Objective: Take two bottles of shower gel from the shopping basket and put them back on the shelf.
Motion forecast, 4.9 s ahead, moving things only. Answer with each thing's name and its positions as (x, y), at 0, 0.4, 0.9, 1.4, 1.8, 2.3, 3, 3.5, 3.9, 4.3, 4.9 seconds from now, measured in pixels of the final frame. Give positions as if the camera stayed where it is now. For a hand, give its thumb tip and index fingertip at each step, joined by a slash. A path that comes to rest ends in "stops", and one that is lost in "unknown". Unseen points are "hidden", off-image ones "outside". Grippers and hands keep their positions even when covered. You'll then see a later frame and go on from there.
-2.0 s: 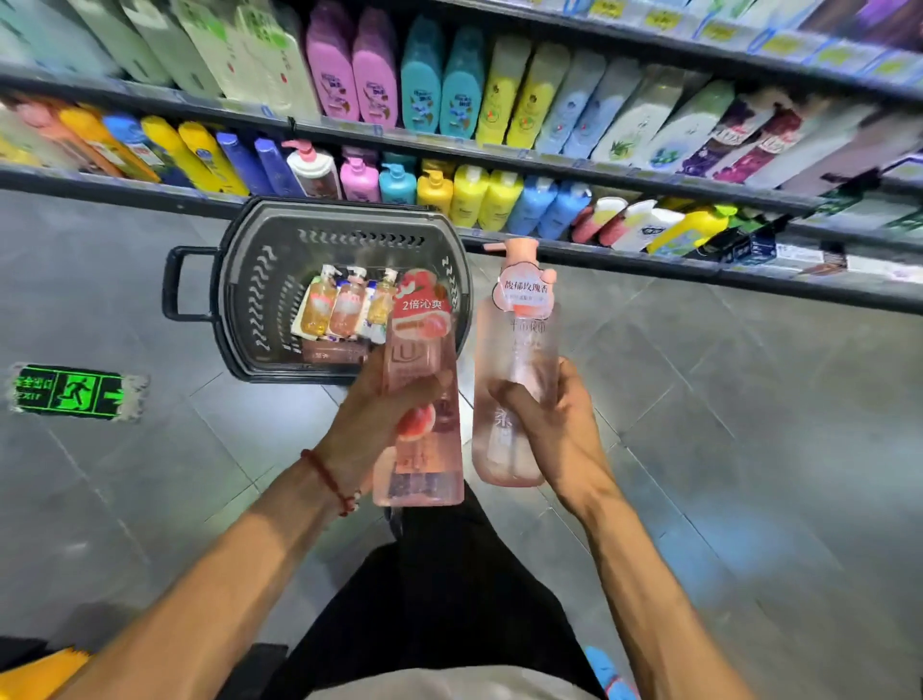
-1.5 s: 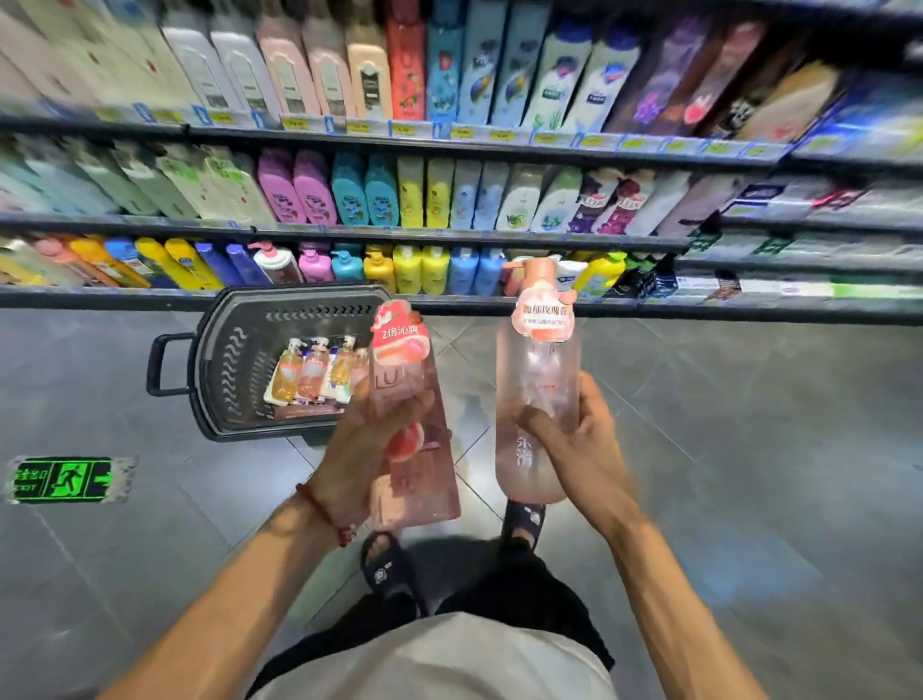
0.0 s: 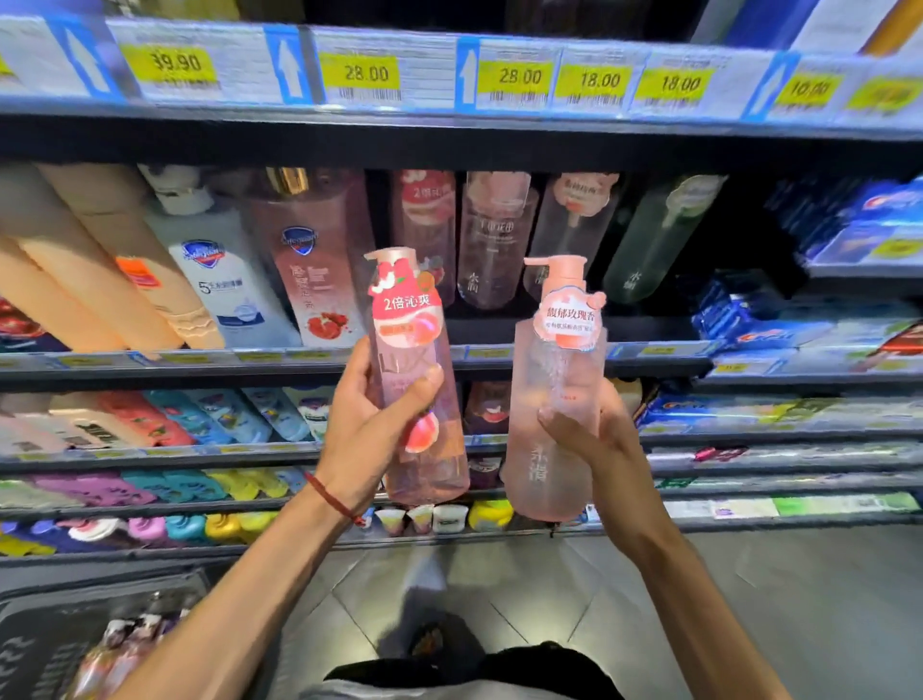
pink LUX grapefruit pump bottle: (415, 382) (461, 366) (479, 366) (494, 277) (497, 250) (466, 255) (427, 253) (411, 263) stops
pale pink translucent pump bottle: (555, 397) (574, 364) (588, 354) (600, 336) (598, 328) (592, 329) (570, 343) (569, 350) (590, 338) (653, 335) (678, 296)
left hand: (444, 379)/(416, 339) (487, 340)/(437, 324) (513, 349)/(455, 332) (534, 316)/(471, 239) (533, 297)/(480, 226) (499, 296)/(453, 272) (474, 291)/(393, 271) (452, 302)/(370, 273) (449, 300)/(371, 275) (536, 359)/(528, 309) (496, 373)/(518, 336)
right hand: (546, 418)/(548, 381) (602, 374)/(590, 341) (632, 364)/(609, 332) (625, 350)/(607, 317) (614, 343)/(605, 314) (609, 347)/(598, 311) (579, 366)/(570, 331) (577, 373)/(571, 337) (599, 370)/(602, 331) (664, 386)/(676, 338) (656, 342)/(702, 304)

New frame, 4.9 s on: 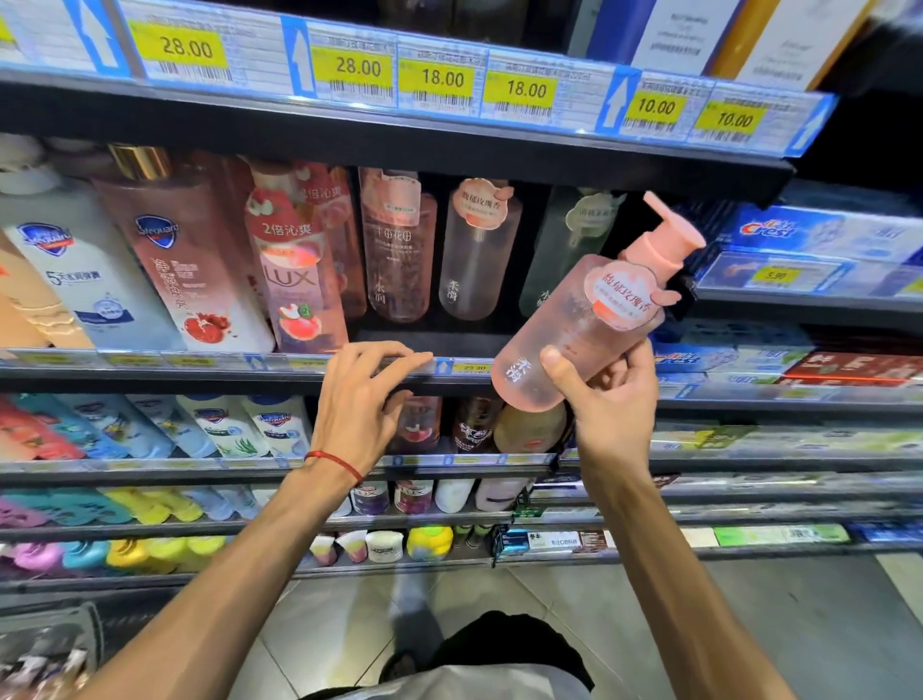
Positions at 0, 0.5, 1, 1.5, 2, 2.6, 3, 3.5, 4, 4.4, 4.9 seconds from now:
pale pink translucent pump bottle: (588, 318) (578, 287) (506, 284) (501, 283) (481, 281) (481, 281) (481, 281) hidden hidden hidden hidden
left hand: (400, 388)/(421, 350) (395, 386)/(415, 348) (394, 387)/(413, 348) (391, 389)/(412, 348) (416, 415)/(413, 356) outside/(298, 668) outside outside outside outside outside
right hand: (545, 358)/(592, 322) (522, 323)/(582, 288) (479, 322)/(514, 291) (483, 325)/(518, 301) (519, 400)/(532, 347) (446, 683)/(431, 571) outside outside outside outside outside

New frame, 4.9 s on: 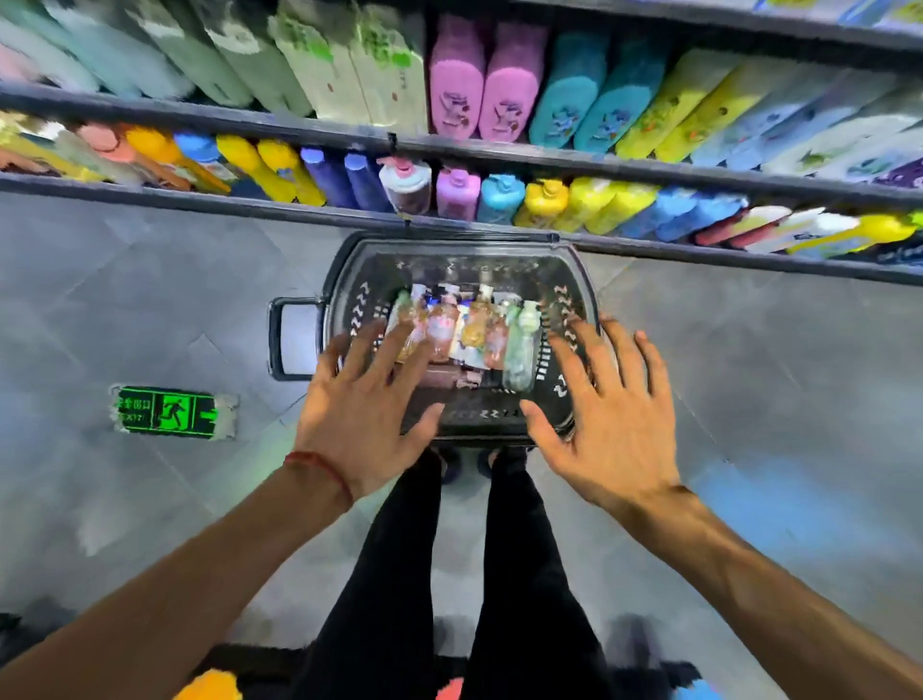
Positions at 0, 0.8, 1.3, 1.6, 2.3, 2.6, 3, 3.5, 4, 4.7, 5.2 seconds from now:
pale green pump bottle: (522, 346) (519, 345) (519, 347) (517, 352) (507, 343) (496, 342) (484, 339) (493, 344) (591, 353) outside outside
amber Kustie pump bottle: (412, 325) (412, 325) (412, 325) (412, 325) (412, 325) (413, 320) (412, 320) (422, 344) (455, 351) (743, 442) outside
left hand: (434, 399)/(421, 339) (452, 370)/(446, 340) (449, 369)/(442, 340) (446, 367)/(438, 339) (425, 358)/(409, 336) (425, 341)/(401, 327) (423, 341)/(400, 329) (438, 358)/(426, 351) (469, 402)/(460, 378) (806, 578)/(779, 463) outside
right hand: (535, 396)/(565, 339) (508, 354)/(533, 348) (500, 358)/(530, 354) (499, 363)/(527, 360) (495, 363)/(506, 342) (480, 366)/(496, 342) (468, 361)/(485, 344) (472, 368)/(490, 351) (543, 402)/(583, 350) outside outside

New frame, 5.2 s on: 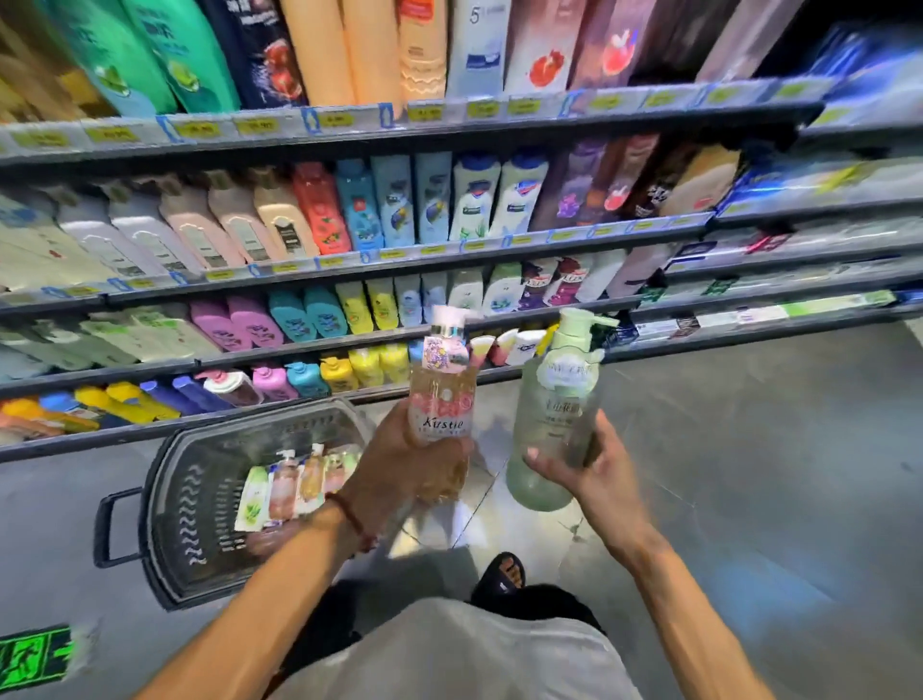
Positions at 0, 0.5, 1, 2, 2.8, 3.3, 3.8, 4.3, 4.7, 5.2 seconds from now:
pale green pump bottle: (555, 414) (787, 287) (834, 138) outside outside (858, 10) stops
amber Kustie pump bottle: (441, 408) (696, 261) (723, 106) (875, 18) (847, 13) outside outside outside outside outside
left hand: (484, 444)/(471, 418) (682, 316)/(638, 285) (716, 160)/(673, 150) (847, 80)/(767, 79) (820, 73)/(749, 75) (819, 40)/(757, 50) outside outside outside outside
right hand: (536, 458)/(558, 409) (738, 340)/(768, 287) (780, 190)/(811, 145) (866, 17)/outside (799, 51)/(820, 10) (839, 46)/(846, 9) outside outside outside outside

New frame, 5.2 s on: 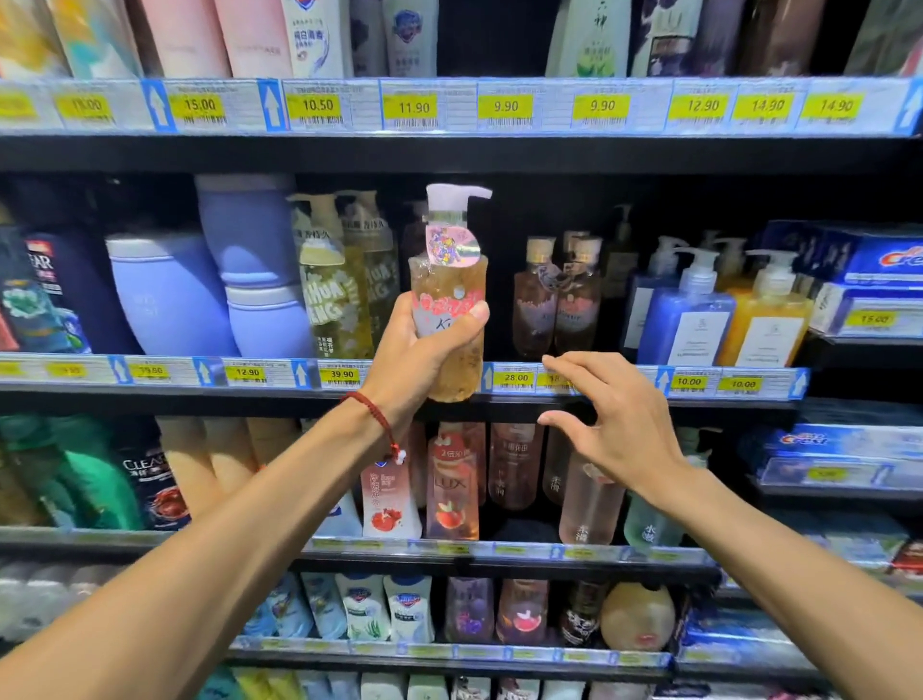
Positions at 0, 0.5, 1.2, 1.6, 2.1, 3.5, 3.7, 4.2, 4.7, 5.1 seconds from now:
amber Kustie pump bottle: (448, 300) (467, 287) (476, 290) (477, 294) (476, 296) (486, 346) hidden hidden hidden hidden
left hand: (486, 314)/(458, 300) (505, 311)/(478, 287) (517, 316)/(479, 303) (512, 327)/(464, 308) (489, 338)/(453, 307) outside/(316, 698) outside outside outside outside
right hand: (546, 416)/(555, 360) (545, 419)/(553, 361) (545, 417)/(554, 361) (546, 416)/(553, 361) (546, 416)/(555, 360) outside/(438, 650) outside outside outside outside

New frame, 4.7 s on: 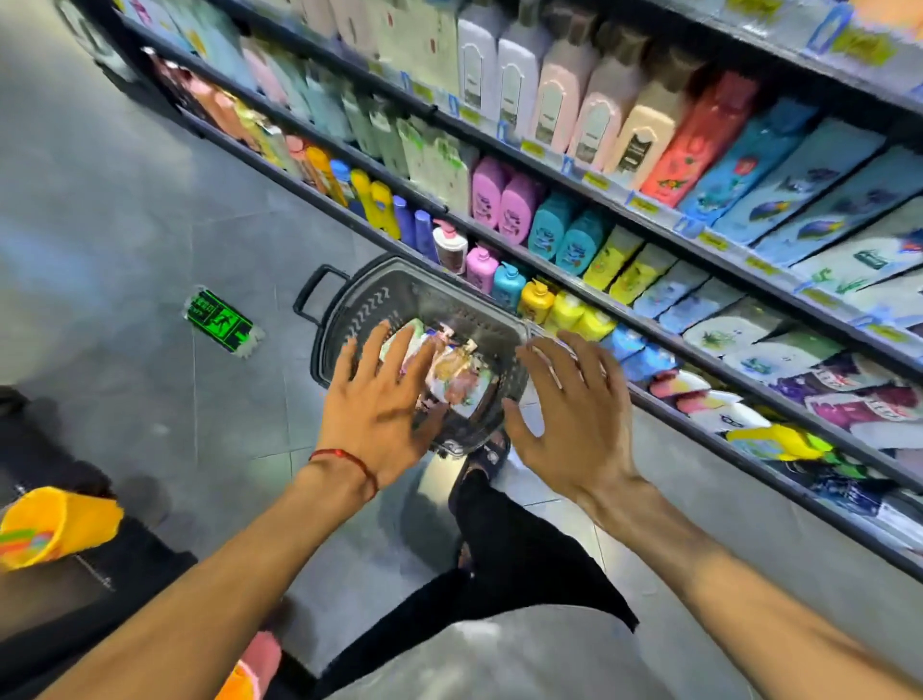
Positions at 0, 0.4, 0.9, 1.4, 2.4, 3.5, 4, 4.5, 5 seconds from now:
small amber capped bottle: (451, 364) (451, 364) (451, 364) (451, 364) (451, 364) (457, 363) (438, 340) (415, 277) (444, 300)
small pink Kustie capped bottle: (463, 382) (463, 382) (463, 382) (463, 382) (462, 385) (477, 392) (466, 374) (436, 333) (492, 392)
left hand: (442, 403)/(424, 344) (404, 328)/(391, 287) (372, 324)/(383, 292) (379, 359)/(391, 336) (404, 367)/(408, 352) (454, 378)/(450, 367) (435, 358)/(440, 350) (400, 309)/(418, 294) (425, 354)/(456, 323)
right hand: (518, 389)/(536, 349) (480, 321)/(501, 291) (431, 339)/(457, 328) (417, 370)/(441, 366) (447, 376)/(458, 389) (463, 386)/(475, 390) (453, 365)/(466, 368) (412, 319)/(443, 327) (459, 378)/(489, 375)

